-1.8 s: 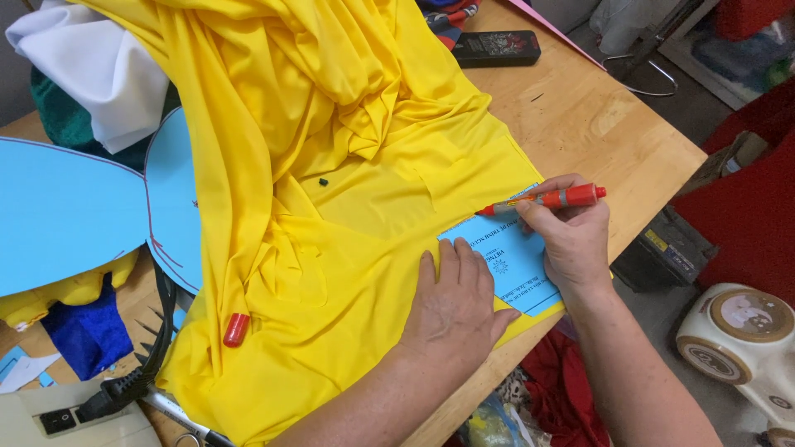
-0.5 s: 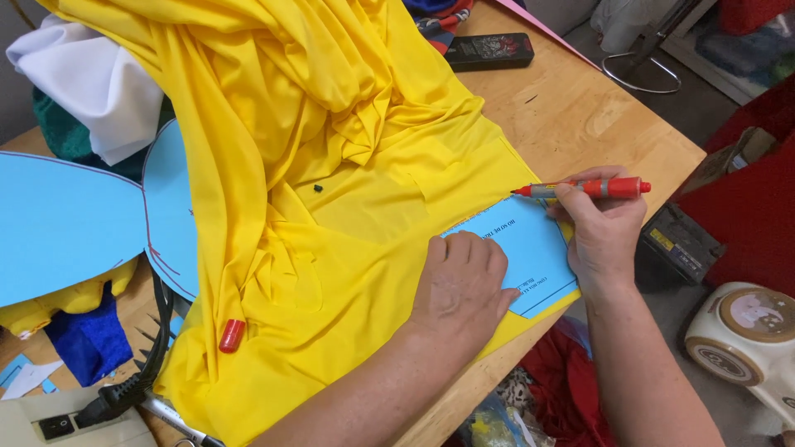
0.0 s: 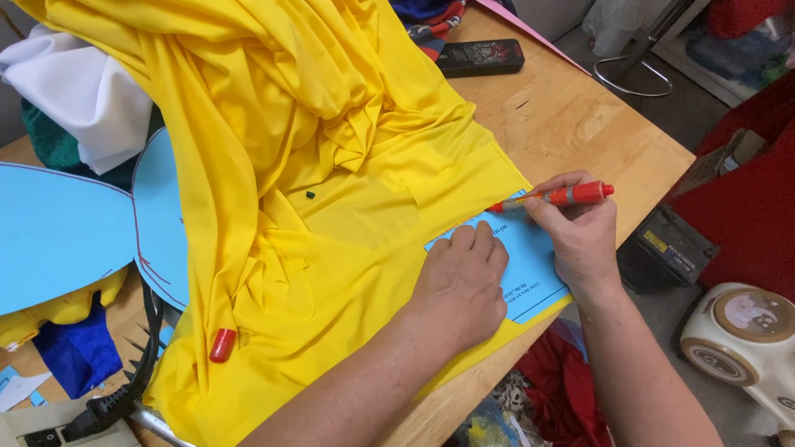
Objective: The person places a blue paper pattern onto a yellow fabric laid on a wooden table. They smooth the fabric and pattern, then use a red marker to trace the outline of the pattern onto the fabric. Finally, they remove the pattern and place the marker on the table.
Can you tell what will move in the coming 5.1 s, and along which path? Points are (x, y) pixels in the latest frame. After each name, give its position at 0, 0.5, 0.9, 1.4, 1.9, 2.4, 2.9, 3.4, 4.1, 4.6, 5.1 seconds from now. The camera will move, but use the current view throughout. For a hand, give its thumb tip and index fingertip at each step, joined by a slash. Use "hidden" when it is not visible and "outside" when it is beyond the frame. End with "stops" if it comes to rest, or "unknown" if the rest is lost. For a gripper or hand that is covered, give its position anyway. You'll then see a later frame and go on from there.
red marker pen: (553, 197) (591, 182) (580, 185) (566, 185) (597, 182) (599, 191) (611, 201) (602, 208) (611, 231) (620, 250) (631, 277)
left hand: (494, 285)/(494, 249) (502, 289)/(498, 246) (486, 291)/(505, 249) (494, 292)/(523, 235) (507, 278)/(533, 223) (510, 277)/(534, 224) (514, 278)/(536, 223) (514, 278)/(536, 224) (516, 277)/(539, 225) stops
right hand: (529, 199)/(543, 188) (570, 176)/(581, 172) (552, 184)/(569, 170) (543, 187)/(557, 172) (562, 179)/(583, 164) (571, 189)/(590, 172) (580, 201)/(598, 186) (576, 208)/(592, 191) (584, 230)/(602, 216) (592, 246)/(611, 235) (604, 270)/(624, 262)

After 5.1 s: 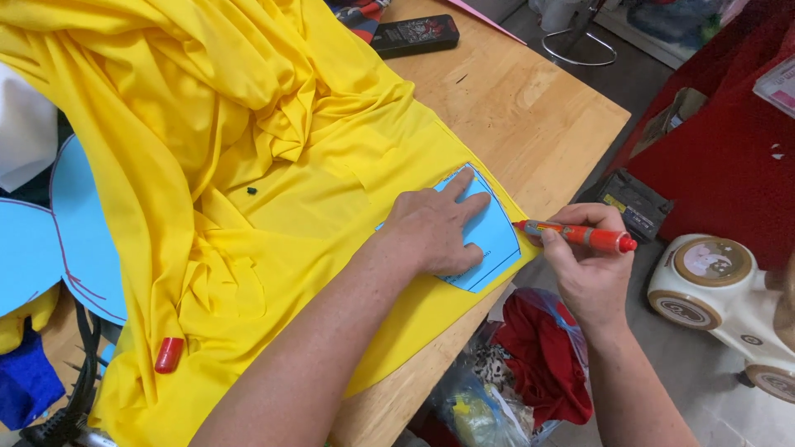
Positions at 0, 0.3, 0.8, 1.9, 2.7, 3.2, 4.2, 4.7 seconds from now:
red marker pen: (573, 233) (579, 249) (587, 271) (591, 284) (599, 287) (547, 308) (549, 303) (517, 292)
left hand: (469, 248)/(485, 197) (472, 250)/(486, 197) (472, 254)/(485, 199) (482, 255)/(507, 216) (477, 255)/(502, 215) (476, 271)/(499, 214) (469, 269)/(492, 214) (427, 260)/(475, 224)
right hand: (548, 230)/(566, 220) (552, 246)/(570, 234) (558, 264)/(574, 256) (564, 272)/(581, 265) (569, 277)/(588, 271) (521, 302)/(536, 295) (521, 300)/(541, 290) (491, 294)/(510, 279)

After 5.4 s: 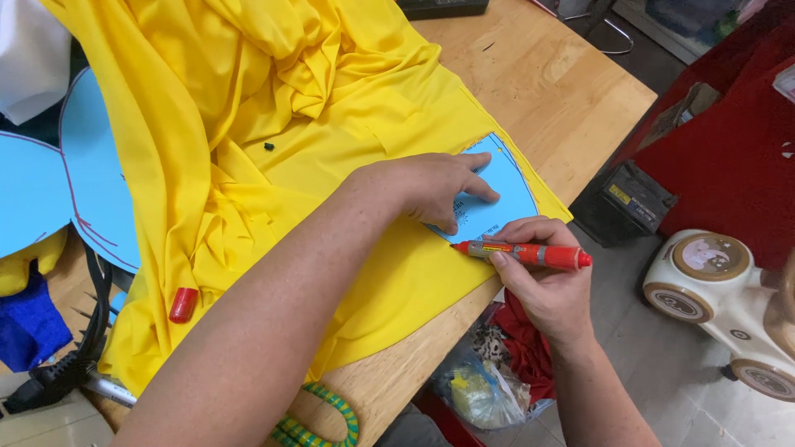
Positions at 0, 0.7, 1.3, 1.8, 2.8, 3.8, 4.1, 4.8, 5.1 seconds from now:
red marker pen: (522, 252) (570, 272) (513, 242) (495, 237) (573, 223) (457, 157) (456, 167) (449, 157) (446, 154)
left hand: (443, 232)/(495, 197) (443, 233)/(497, 198) (432, 202)/(491, 197) (424, 192)/(492, 197) (445, 204)/(484, 204) (509, 234)/(487, 206) (510, 234)/(493, 208) (514, 235)/(496, 207) (521, 235)/(498, 207)
right hand: (499, 255)/(513, 238) (541, 271)/(560, 260) (488, 247)/(507, 228) (469, 243)/(487, 225) (552, 222)/(566, 212) (445, 176)/(440, 153) (445, 186)/(444, 167) (435, 175)/(439, 153) (431, 169)/(437, 147)

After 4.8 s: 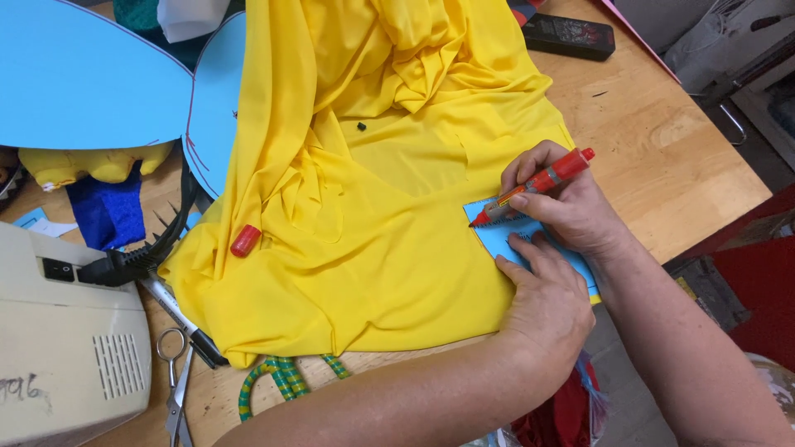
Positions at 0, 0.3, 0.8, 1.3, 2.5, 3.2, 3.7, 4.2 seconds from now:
red marker pen: (532, 187) (530, 183) (530, 182) (537, 172) outside outside outside outside
small blue paper pattern with printed text: (532, 246) (532, 246) (532, 246) (532, 246) (546, 240) (500, 435) outside outside
left hand: (569, 288)/(558, 254) (577, 290)/(560, 255) (579, 290)/(560, 254) (566, 287)/(559, 252) (515, 251)/(482, 199) outside outside outside/(274, 435)
right hand: (512, 200)/(523, 180) (510, 193)/(522, 174) (510, 192)/(521, 174) (518, 177)/(527, 160) (788, 261)/outside outside outside outside

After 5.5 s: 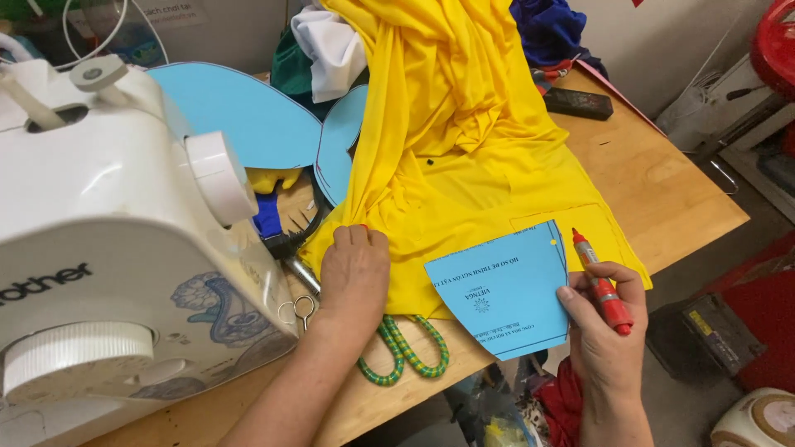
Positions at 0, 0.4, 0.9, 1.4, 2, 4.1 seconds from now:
red marker pen: (601, 283) (558, 150) (400, 100) (491, 304) (449, 349) (365, 325)
small blue paper pattern with printed text: (507, 288) (452, 159) (290, 159) stops
red marker cap: hidden hidden hidden (394, 308) (381, 369) hidden
scissors with green and yellow handles: (394, 338) (394, 338) (394, 338) (394, 338) (394, 338) outside
left hand: (365, 260)/(371, 241) (367, 249)/(372, 235) (370, 288)/(377, 268) (391, 319)/(393, 293) (402, 384)/(394, 379) (533, 317)/(533, 307)
right hand: (562, 292)/(593, 267) (512, 163)/(549, 135) (371, 100)/(374, 80) (501, 288)/(479, 292) (442, 347)/(431, 344) outside

